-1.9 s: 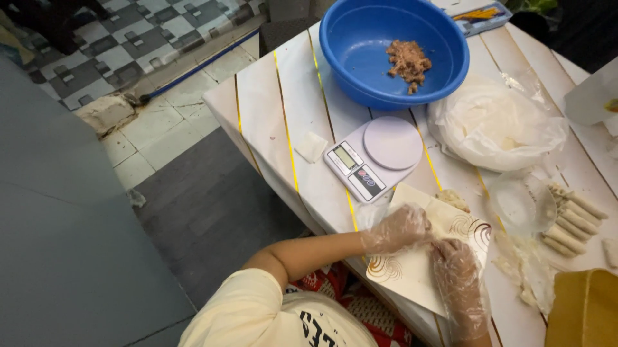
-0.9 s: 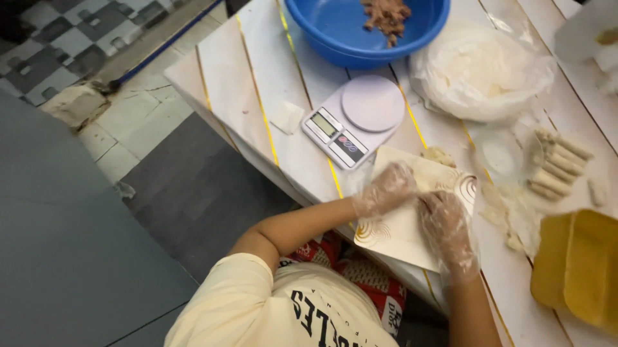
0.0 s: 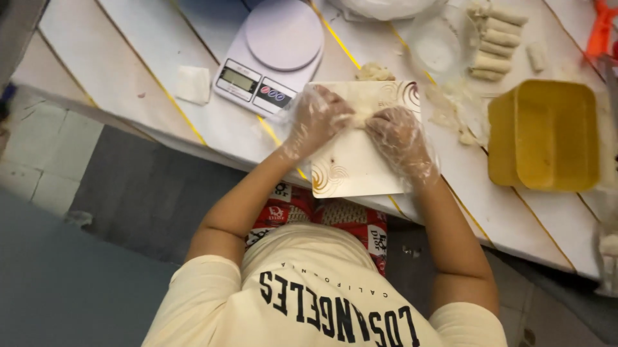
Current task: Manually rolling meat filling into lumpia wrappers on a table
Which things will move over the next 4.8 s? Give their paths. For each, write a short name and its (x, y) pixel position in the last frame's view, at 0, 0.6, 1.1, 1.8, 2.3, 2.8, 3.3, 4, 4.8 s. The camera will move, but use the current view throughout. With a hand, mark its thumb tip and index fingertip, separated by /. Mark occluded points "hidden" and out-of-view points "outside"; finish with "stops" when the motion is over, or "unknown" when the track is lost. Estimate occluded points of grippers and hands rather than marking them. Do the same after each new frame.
left hand: (351, 128)/(344, 133) (350, 122)/(345, 120) (345, 119)/(344, 123) (364, 121)/(354, 125) (366, 125)/(353, 121) (370, 127)/(361, 123) (373, 125)/(365, 125) (368, 126)/(366, 123) (354, 123)/(348, 123)
right hand: (369, 128)/(369, 127) (361, 128)/(358, 124) (361, 130)/(358, 121) (373, 124)/(375, 122) (375, 129)/(378, 118) (377, 127)/(383, 114) (369, 130)/(378, 120) (374, 130)/(373, 121) (369, 125)/(371, 117)

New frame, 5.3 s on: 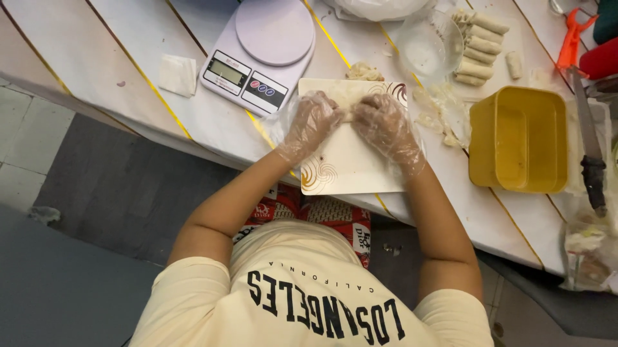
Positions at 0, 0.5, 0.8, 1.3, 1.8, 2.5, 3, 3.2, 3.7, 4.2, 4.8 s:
left hand: (342, 119)/(337, 118) (341, 120)/(331, 129) (338, 121)/(330, 123) (341, 126)/(331, 129) (350, 119)/(337, 128) (322, 110)/(324, 117) (319, 120)/(324, 121) (327, 119)/(324, 121) (333, 111)/(327, 116) (341, 110)/(334, 117) (341, 116)/(334, 117)

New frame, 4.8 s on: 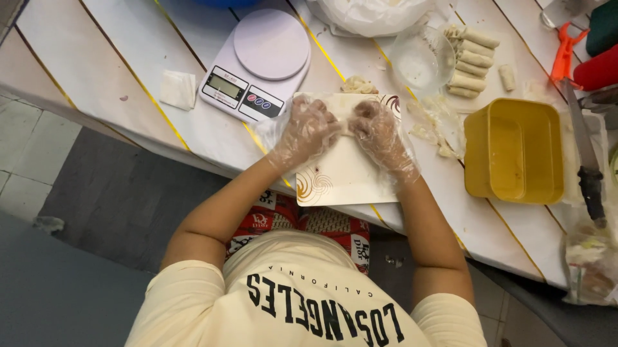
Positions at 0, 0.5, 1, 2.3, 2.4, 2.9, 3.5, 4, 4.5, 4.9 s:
lumpia wrapper with meat filling: (345, 127) (350, 130) (352, 135) (371, 115) (370, 121) (364, 121) (352, 122) (349, 122) stops
left hand: (337, 130)/(330, 131) (343, 133)/(346, 124) (356, 142)/(357, 127) (347, 126)/(365, 99) (367, 128)/(377, 118) (360, 128)/(357, 114) (341, 131)/(340, 126) (346, 128)/(340, 120) (348, 129)/(338, 101) (348, 129)/(335, 97)
right hand: (349, 130)/(351, 124) (352, 129)/(350, 118) (354, 138)/(357, 124) (374, 123)/(381, 109) (368, 128)/(376, 113) (367, 133)/(376, 121) (409, 85)/(418, 81) (353, 130)/(351, 132) (357, 148)/(362, 136) (361, 145)/(374, 115)

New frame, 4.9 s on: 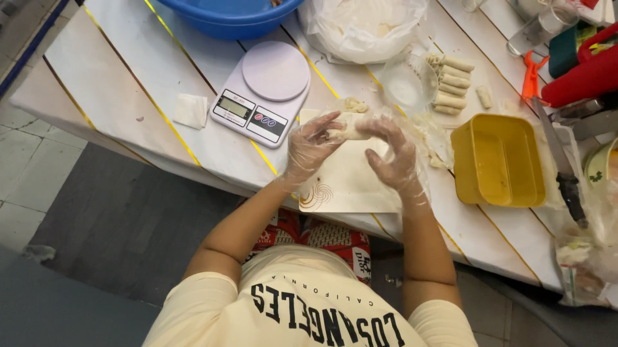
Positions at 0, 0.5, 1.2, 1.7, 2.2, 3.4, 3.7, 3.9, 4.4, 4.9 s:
left hand: (349, 137)/(337, 109) (344, 138)/(333, 110) (351, 141)/(347, 132) (359, 144)/(354, 131) (357, 145)/(349, 133) (353, 147)/(352, 134) (355, 152)/(354, 134) (355, 149)/(355, 133) (349, 144)/(344, 131) (350, 141)/(345, 129)
right hand: (363, 150)/(373, 122) (370, 149)/(389, 118) (351, 147)/(356, 136) (351, 141)/(352, 135) (358, 143)/(376, 118) (358, 152)/(367, 129) (358, 151)/(364, 136) (360, 147)/(365, 136) (370, 145)/(379, 135) (368, 144)/(374, 144)

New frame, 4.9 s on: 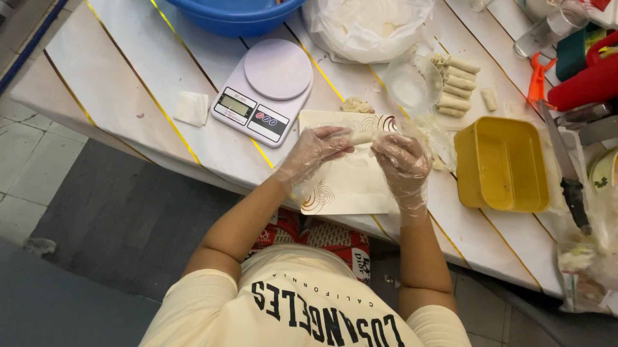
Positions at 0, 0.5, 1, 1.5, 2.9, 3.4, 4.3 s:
lumpia wrapper with meat filling: (360, 138) (360, 142) (361, 149) (359, 142) (355, 151) (354, 153) (348, 151)
left hand: (352, 141)/(347, 128) (354, 145)/(346, 131) (359, 154)/(353, 136) (358, 153)/(356, 134) (339, 147)/(347, 141) (350, 152)/(345, 141) (349, 153)/(349, 141)
right hand: (370, 145)/(376, 145) (369, 145)/(377, 141) (364, 159)/(376, 142) (373, 148)/(381, 137) (361, 157)/(368, 148) (360, 157)/(366, 148) (348, 159)/(357, 145)

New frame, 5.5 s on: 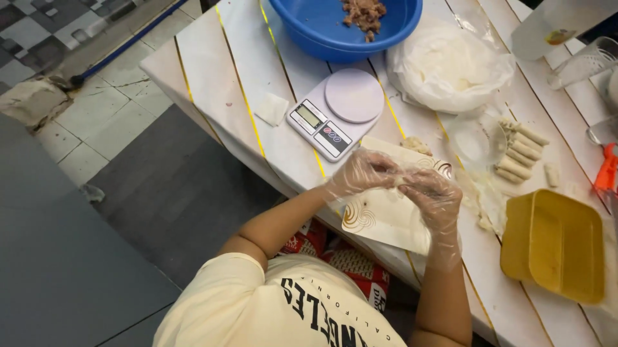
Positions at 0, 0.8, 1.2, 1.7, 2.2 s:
lumpia wrapper with meat filling: (399, 179) (404, 180) (416, 177) (410, 179) (464, 169)
left hand: (402, 181)/(400, 165) (397, 178)/(398, 166) (402, 180)/(409, 166) (408, 181)/(410, 168) (415, 155)/(420, 135)
right hand: (397, 186)/(408, 177) (393, 183)/(410, 172) (406, 182)/(428, 167) (408, 188)/(417, 177) (475, 178)/(482, 170)

